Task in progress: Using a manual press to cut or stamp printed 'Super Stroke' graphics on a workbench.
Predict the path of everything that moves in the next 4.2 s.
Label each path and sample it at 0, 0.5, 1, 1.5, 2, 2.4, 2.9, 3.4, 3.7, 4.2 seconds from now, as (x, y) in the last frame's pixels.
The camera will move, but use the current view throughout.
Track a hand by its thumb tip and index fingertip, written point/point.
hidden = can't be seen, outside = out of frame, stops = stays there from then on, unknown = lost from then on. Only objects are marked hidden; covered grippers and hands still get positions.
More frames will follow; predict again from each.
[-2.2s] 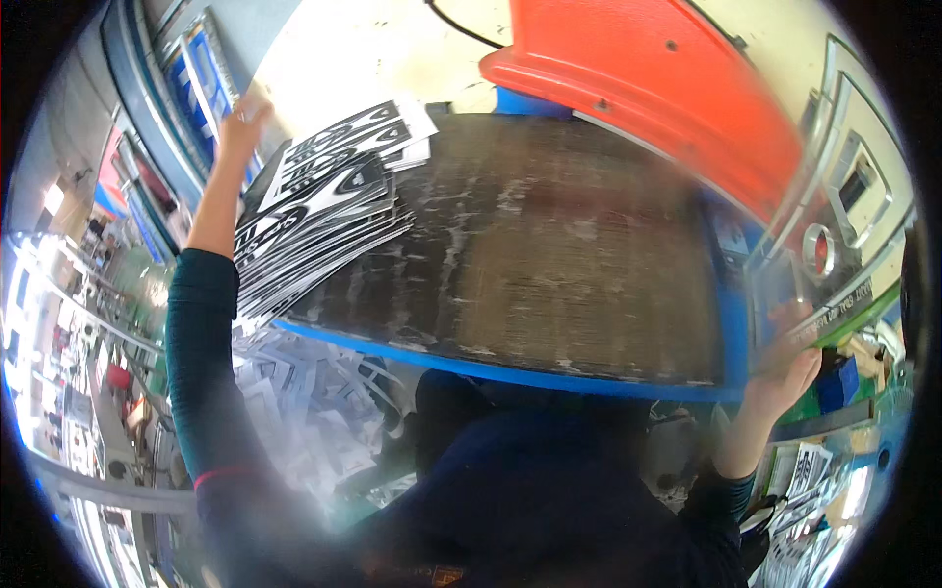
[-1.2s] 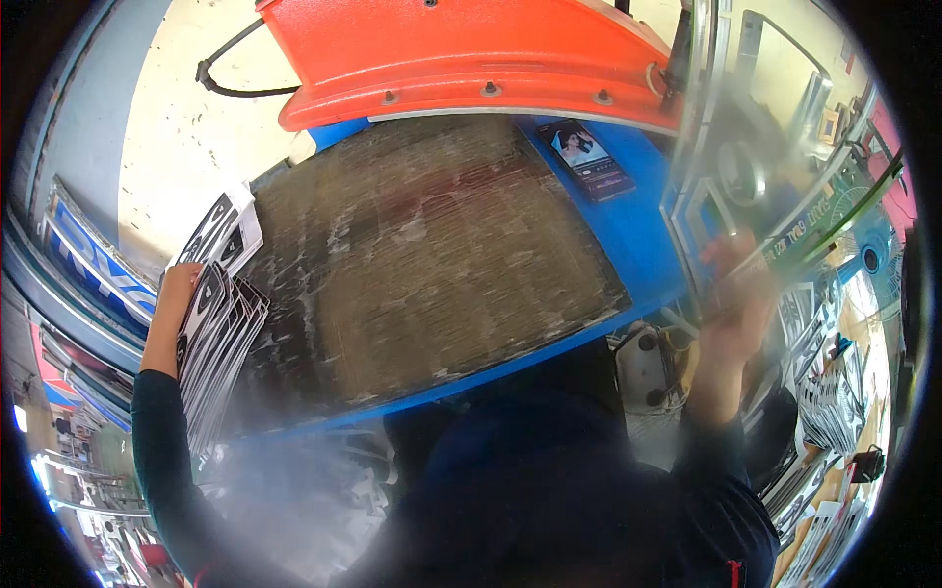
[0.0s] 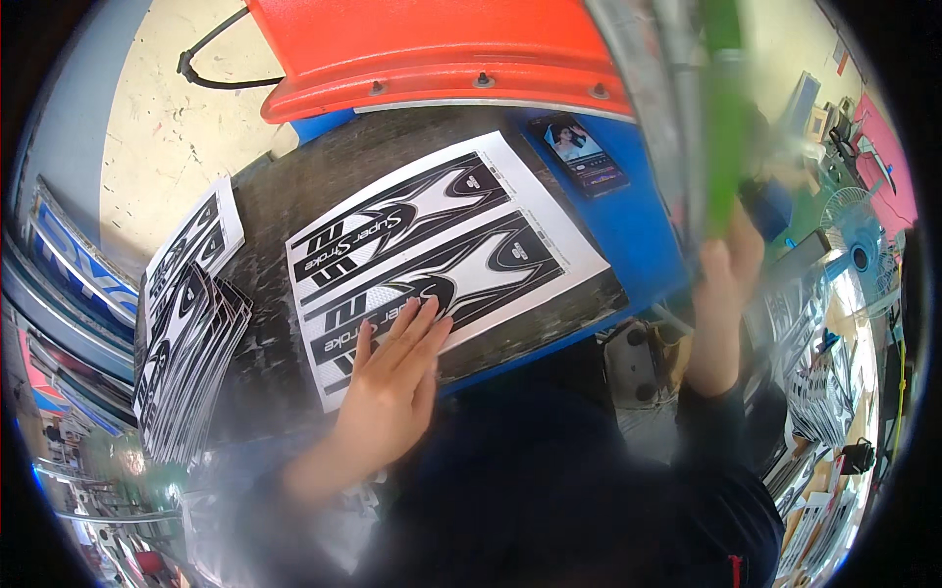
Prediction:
clear green-edged cutting die: (689, 110) (431, 249) (424, 287) (440, 287) stops
left hand: (426, 371)/(445, 318) (276, 382)/(269, 312) (330, 422)/(281, 318) (237, 385)/(225, 315) unknown
right hand: (705, 236)/(692, 190) (515, 304)/(522, 232) (495, 335)/(495, 273) (661, 193)/(644, 180) (683, 197)/(662, 190) (681, 200)/(663, 193) (682, 204)/(665, 199) (683, 205)/(667, 199) (683, 205)/(667, 202) (671, 204)/(658, 200)

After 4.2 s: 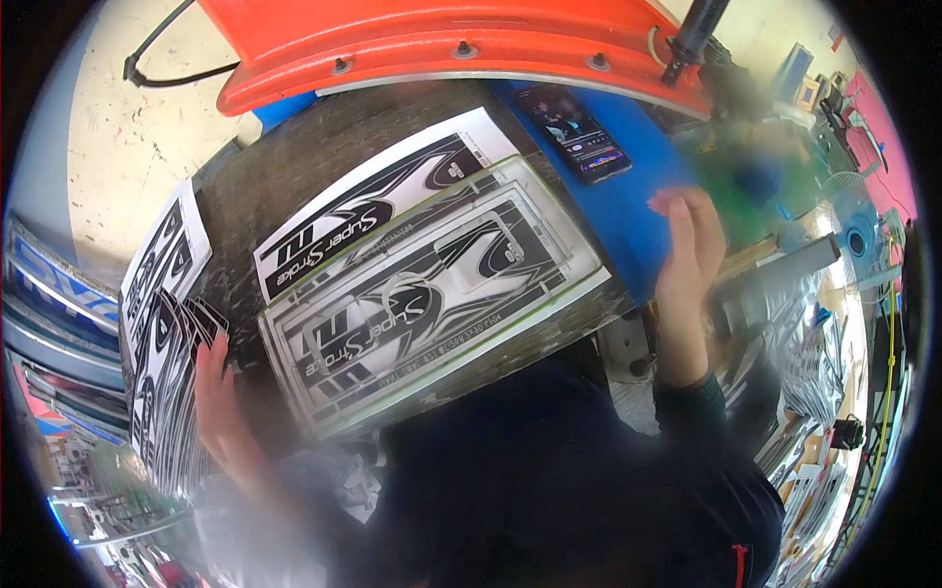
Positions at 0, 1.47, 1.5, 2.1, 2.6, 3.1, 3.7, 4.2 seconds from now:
clear green-edged cutting die: (427, 297) (418, 307) (419, 306) (422, 307) (423, 306) (423, 304) (398, 317) (398, 320)
left hand: (204, 422)/(198, 345) (332, 444)/(263, 350) (333, 445)/(263, 350) (333, 447)/(269, 351) (336, 444)/(267, 351) (335, 454)/(264, 357) (341, 446)/(273, 352) (341, 448)/(274, 355)
right hand: (680, 198)/(664, 191) (543, 335)/(530, 206) (543, 335)/(531, 206) (545, 336)/(532, 210) (545, 336)/(532, 209) (551, 332)/(533, 207) (556, 318)/(552, 192) (558, 318)/(555, 190)

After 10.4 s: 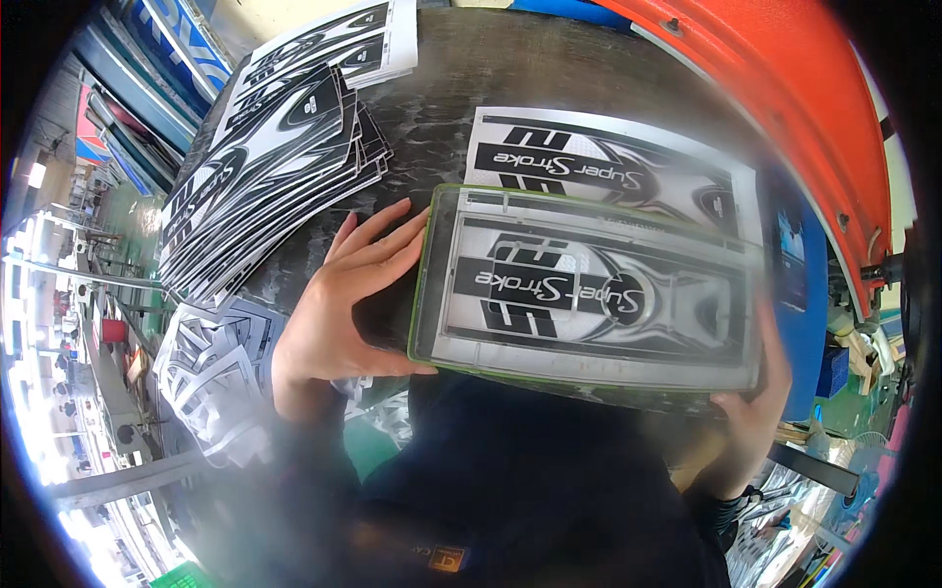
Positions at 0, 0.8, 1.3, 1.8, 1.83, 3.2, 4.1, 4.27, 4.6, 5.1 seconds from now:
orange swing press head: (802, 96) (802, 96) (769, 66) (796, 117) (792, 115) (678, 208) (681, 216) (682, 217) (706, 165) (789, 135)
right hand: (711, 398)/(759, 295) (847, 342)/(869, 295) unknown

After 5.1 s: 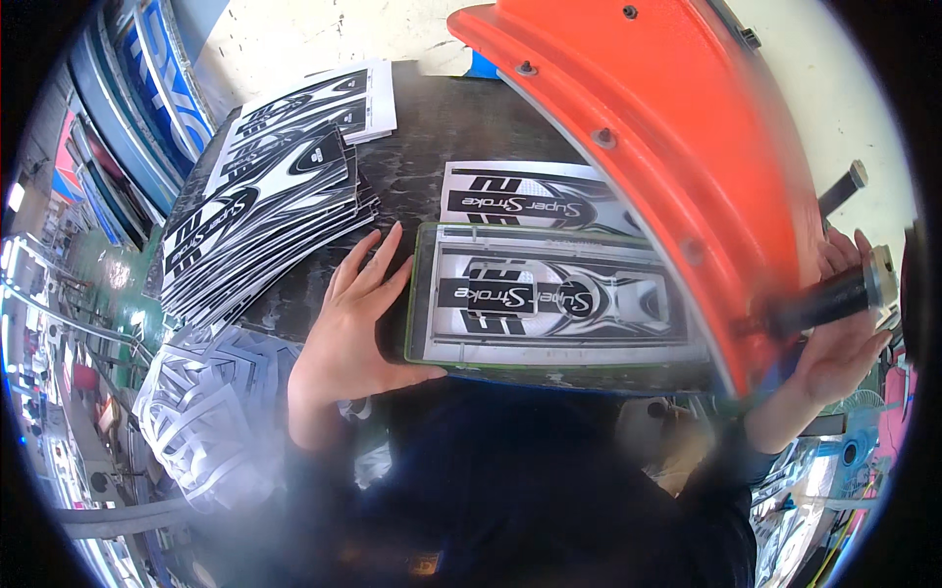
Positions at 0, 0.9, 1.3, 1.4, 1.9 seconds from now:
clear green-edged cutting die: (567, 297) (567, 298) (553, 271) (551, 266) (748, 179)
orange swing press head: (692, 147) (718, 124) (702, 130) stops
left hand: (428, 371)/(415, 253) (431, 374)/(408, 242) (439, 360)/(416, 212) (403, 337)/(405, 197) (471, 288)/(473, 257)
right hand: (889, 334)/(855, 237) (783, 247)/(809, 221) (627, 369)/(656, 307) (636, 365)/(665, 306) (716, 352)/(708, 291)

